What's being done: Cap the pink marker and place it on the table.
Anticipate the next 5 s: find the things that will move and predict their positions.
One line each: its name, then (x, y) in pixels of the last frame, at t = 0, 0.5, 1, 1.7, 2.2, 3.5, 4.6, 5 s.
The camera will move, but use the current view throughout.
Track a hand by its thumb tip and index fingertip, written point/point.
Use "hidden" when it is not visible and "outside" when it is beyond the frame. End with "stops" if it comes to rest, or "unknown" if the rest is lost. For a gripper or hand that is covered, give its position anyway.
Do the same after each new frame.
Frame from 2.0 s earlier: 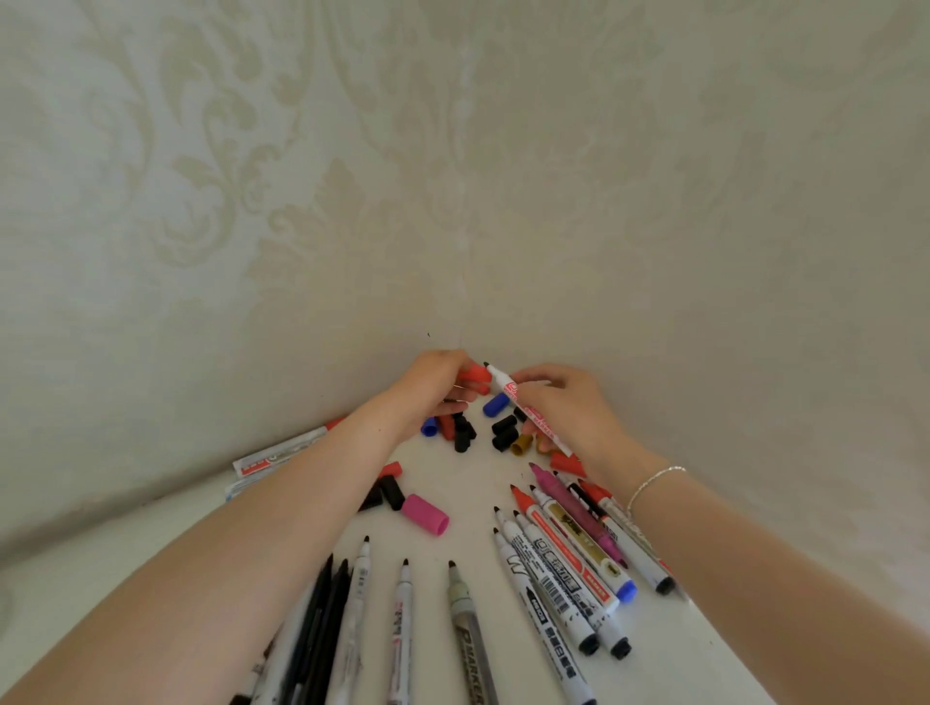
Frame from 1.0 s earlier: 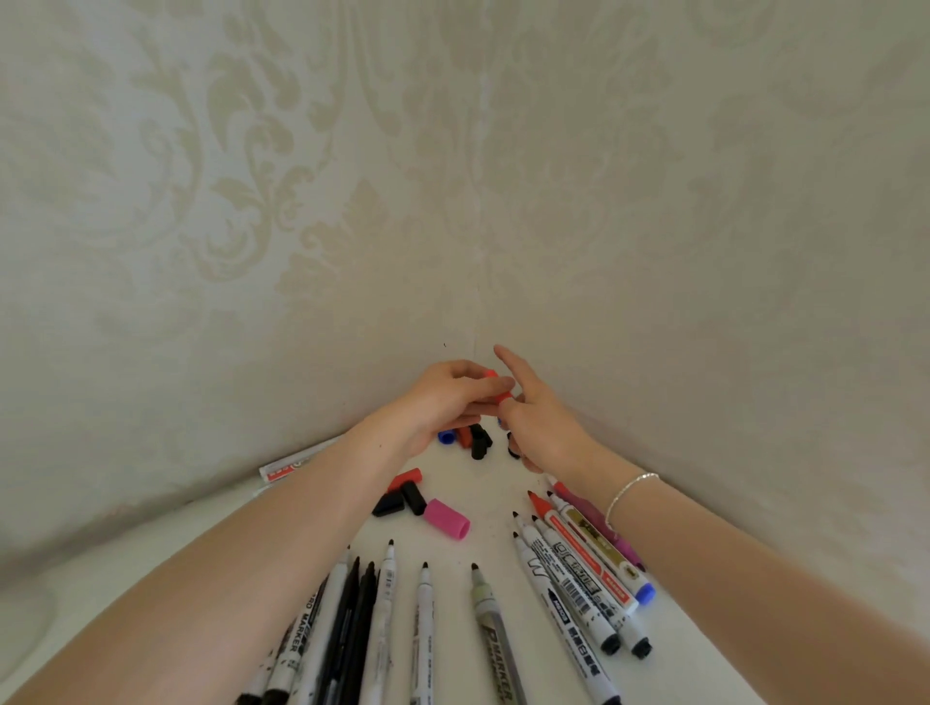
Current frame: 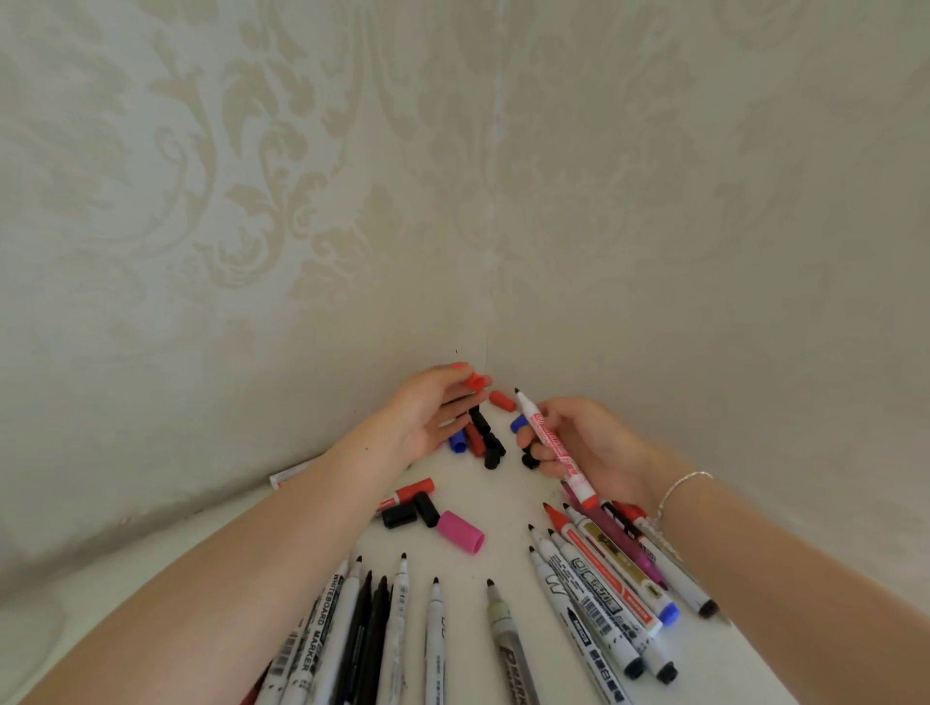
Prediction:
white marker with red label and red end: (558, 449) (512, 511) (483, 533) stops
white marker with orange tip: (600, 567) (600, 567) (600, 567) (546, 464) (524, 441) (364, 430) hidden hidden
orange marker cap: (475, 382) (467, 379) (478, 388) (484, 401) (475, 387) (426, 410) hidden hidden
white marker with orange tip: hidden hidden hidden hidden hidden hidden (666, 555) (653, 542)
left hand: (475, 373)/(479, 372) (465, 369)/(470, 370) (477, 375)/(484, 380) (482, 389)/(488, 394) (487, 390)/(483, 382) (426, 409)/(432, 401) (395, 481)/(393, 480) (449, 452)/(443, 456)
right hand: (543, 428)/(523, 420) (483, 489)/(505, 472) (553, 506)/(552, 496) (497, 419)/(519, 414) (491, 416)/(486, 400) (519, 453)/(512, 431) (634, 515)/(622, 510) (613, 503)/(610, 485)

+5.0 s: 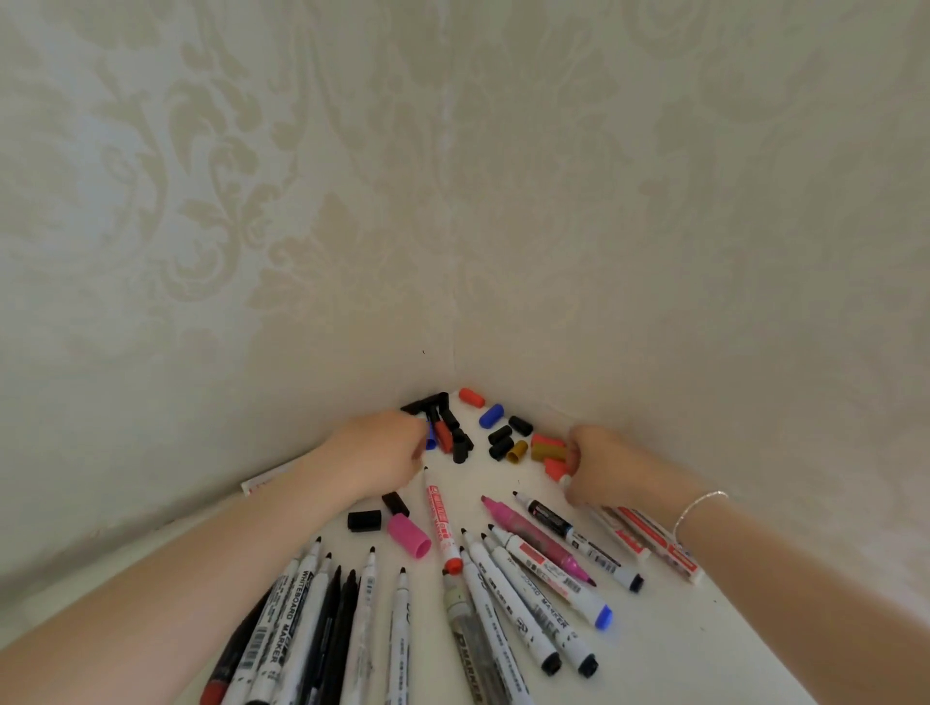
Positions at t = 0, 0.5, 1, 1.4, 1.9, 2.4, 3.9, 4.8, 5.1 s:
white marker with orange tip: (610, 520) (597, 404) (564, 420) (550, 427) (530, 414) (518, 420) (337, 437) hidden hidden
orange marker cap: (555, 470) (567, 472) (511, 384) (512, 398) (491, 388) (477, 394) (386, 416) hidden hidden
white marker with orange tip: (657, 542) (657, 542) (657, 542) (657, 542) hidden hidden (549, 438) (556, 404) (552, 399)
left hand: (417, 449)/(411, 453) (579, 470)/(569, 470) (505, 378)/(511, 371) (507, 384)/(510, 381) (504, 385)/(504, 370) (498, 395)/(487, 374) (366, 427)/(383, 420) (461, 396)/(477, 388) (465, 391)/(463, 393)
right hand: (573, 487)/(570, 470) (578, 390)/(594, 388) (547, 406)/(545, 395) (535, 419)/(531, 407) (510, 400)/(517, 409) (503, 413)/(503, 420) (518, 409)/(546, 403) (538, 389)/(539, 386) (533, 395)/(532, 387)

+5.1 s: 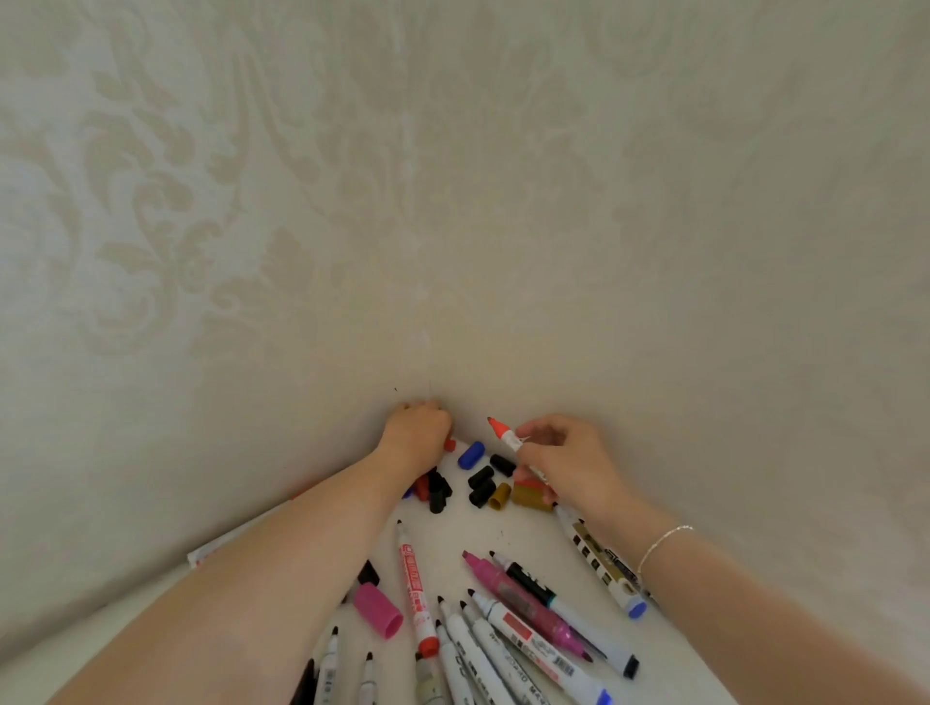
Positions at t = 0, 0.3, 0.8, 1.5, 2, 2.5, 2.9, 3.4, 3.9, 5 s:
white marker with orange tip: (529, 456) (525, 443) (491, 455) (468, 434) (434, 438) (279, 515) (272, 544) hidden hidden hidden
orange marker cap: (449, 443) (457, 397) (443, 407) (417, 406) (389, 415) (307, 461) (304, 519) hidden hidden hidden
pink double-ended marker: (526, 603) (526, 603) (526, 603) (526, 603) (526, 603) (526, 603) (526, 603) (530, 607) (474, 498) (415, 516)
large pink cap: (378, 609) (378, 609) (378, 609) (378, 609) (378, 609) (378, 609) (378, 609) (378, 609) (385, 503) (379, 470)
left hand: (442, 431)/(441, 432) (459, 391)/(461, 377) (444, 390)/(451, 389) (450, 393)/(459, 393) (431, 408)/(434, 407) (336, 454)/(336, 447) (320, 512)/(341, 490) (365, 576)/(384, 545) (379, 538)/(381, 507) (379, 483)/(388, 461)
right hand: (512, 442)/(510, 432) (510, 426)/(506, 415) (482, 430)/(470, 418) (459, 404)/(455, 396) (441, 427)/(436, 435) (421, 502)/(422, 499) (410, 546)/(421, 537) (482, 584)/(486, 556) (433, 470)/(451, 457) (348, 427)/(381, 518)

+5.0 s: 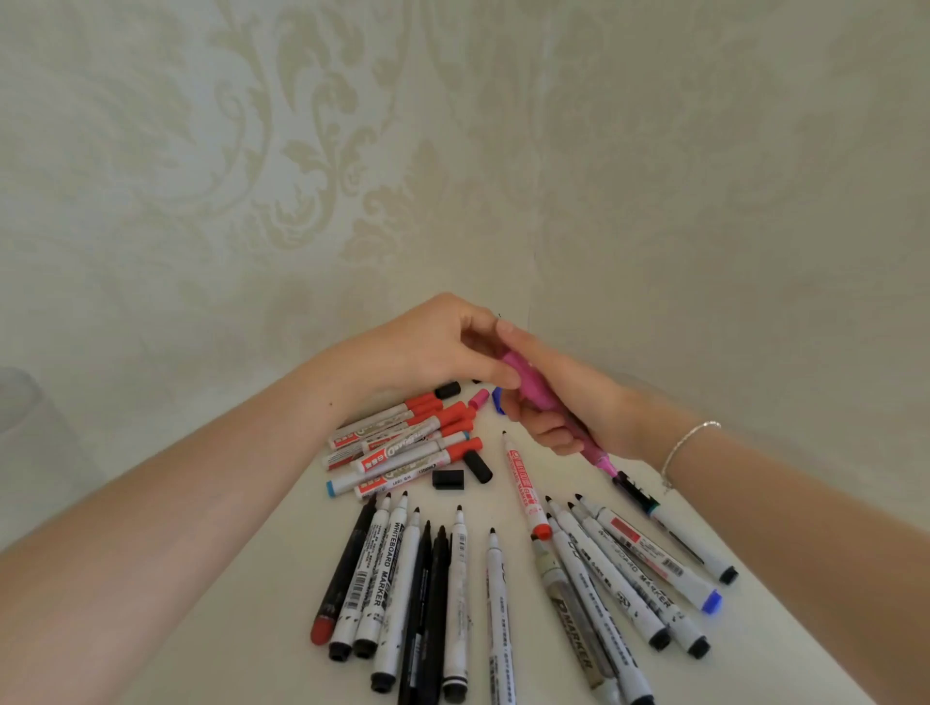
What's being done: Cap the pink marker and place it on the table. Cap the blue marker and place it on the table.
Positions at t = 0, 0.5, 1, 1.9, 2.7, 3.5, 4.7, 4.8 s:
pink double-ended marker: (558, 410) (583, 383) (590, 353) (586, 311) (556, 312) (519, 397) hidden hidden
large pink cap: (519, 369) (579, 324) (609, 302) (645, 292) (597, 306) (564, 358) hidden hidden
small pink cap: (478, 398) (478, 398) (486, 393) (502, 342) hidden (468, 440) hidden hidden
white marker with blue end: (651, 555) (651, 555) (651, 555) (651, 555) (651, 555) (651, 555) (588, 407) (585, 406)
left hand: (516, 382)/(526, 363) (540, 350)/(540, 322) (488, 383)/(484, 380) (503, 339)/(512, 341) (557, 298)/(566, 319) (530, 388)/(531, 400) (510, 382)/(513, 377) (512, 386)/(506, 386)
right hand: (494, 327)/(518, 412) (561, 305)/(555, 350) (596, 270)/(592, 316) (601, 294)/(596, 300) (572, 286)/(570, 296) (529, 340)/(543, 361) (564, 376)/(580, 375) (560, 376)/(578, 375)

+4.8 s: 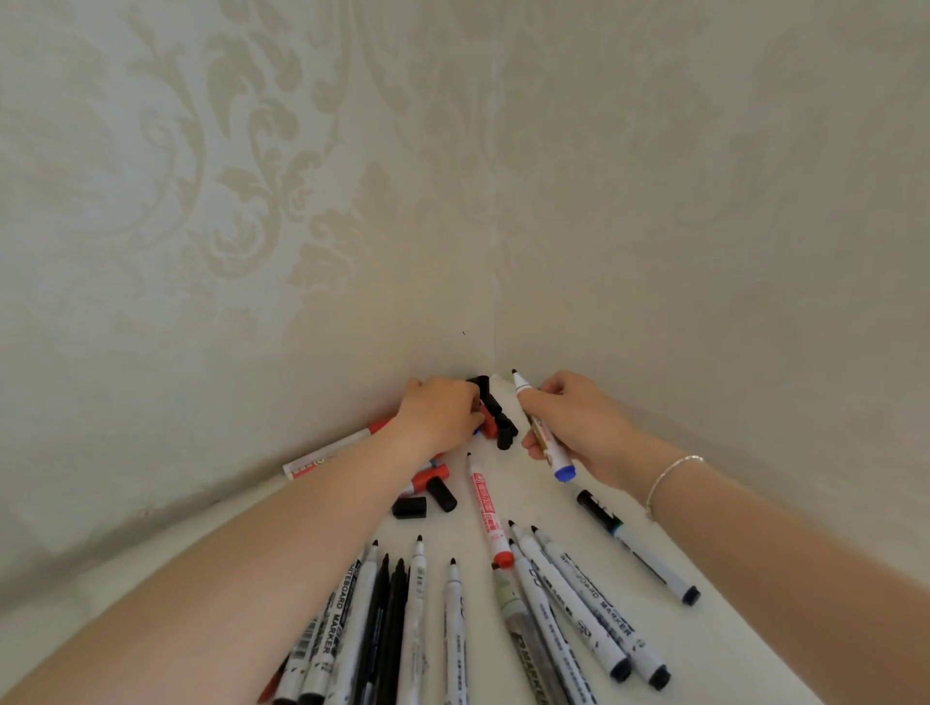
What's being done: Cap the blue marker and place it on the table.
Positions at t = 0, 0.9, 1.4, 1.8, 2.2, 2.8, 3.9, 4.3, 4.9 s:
white marker with blue end: (543, 426) (543, 424) (518, 390) (516, 385) (513, 382) (511, 393) (335, 440) stops
blue marker cap: (477, 427) (490, 368) (488, 373) (483, 366) (477, 354) (478, 369) (424, 401) (405, 412) (405, 412)
white marker with gold label and blue end: hidden hidden hidden hidden hidden hidden (675, 505) (645, 453) (626, 378)
blue marker cap: (533, 402) (533, 402) (533, 402) (533, 402) (533, 402) (533, 402) (533, 402) (541, 398) (532, 349)
left hand: (477, 405)/(471, 405) (491, 360)/(493, 359) (492, 365)/(499, 360) (480, 356)/(488, 355) (504, 356)/(492, 352) (500, 372)/(489, 357) (479, 393)/(493, 380) (533, 393)/(543, 391) (537, 345)/(542, 333)
right hand: (520, 395)/(537, 394) (515, 390)/(517, 390) (501, 374)/(512, 381) (501, 374)/(507, 380) (508, 376)/(510, 378) (497, 388)/(505, 390) (652, 479)/(656, 474) (602, 441)/(624, 433) (605, 366)/(609, 375)

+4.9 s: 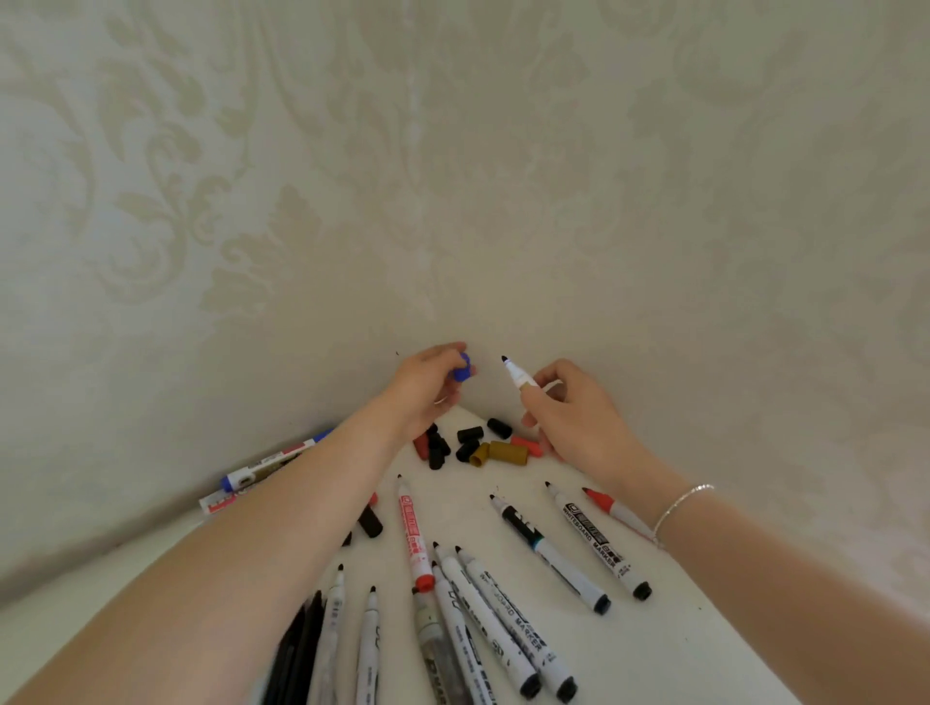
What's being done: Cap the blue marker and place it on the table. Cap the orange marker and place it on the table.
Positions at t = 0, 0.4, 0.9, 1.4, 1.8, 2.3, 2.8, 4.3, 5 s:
white marker with gold label and blue end: (533, 394) (482, 399) (458, 400) (451, 421) (451, 400) (465, 417) (479, 432) (301, 469) hidden
blue marker cap: (461, 366) (436, 365) (406, 378) (406, 395) (413, 368) (436, 341) (445, 353) (356, 449) (354, 461)
white marker with black grip: (551, 555) (551, 555) (551, 555) (551, 555) (551, 555) (551, 555) (551, 555) (532, 542) (516, 543)
left hand: (465, 363)/(471, 350) (442, 359)/(447, 361) (413, 390)/(420, 365) (419, 387)/(436, 375) (425, 355)/(431, 350) (447, 333)/(463, 313) (462, 373)/(471, 360) (320, 468)/(317, 461) (359, 472)/(362, 461)
right hand: (522, 382)/(528, 391) (463, 383)/(473, 393) (444, 395)/(450, 395) (443, 425)/(444, 415) (436, 395)/(447, 399) (437, 357)/(427, 406) (429, 332)/(467, 369) (497, 505)/(497, 487) (485, 503)/(497, 493)

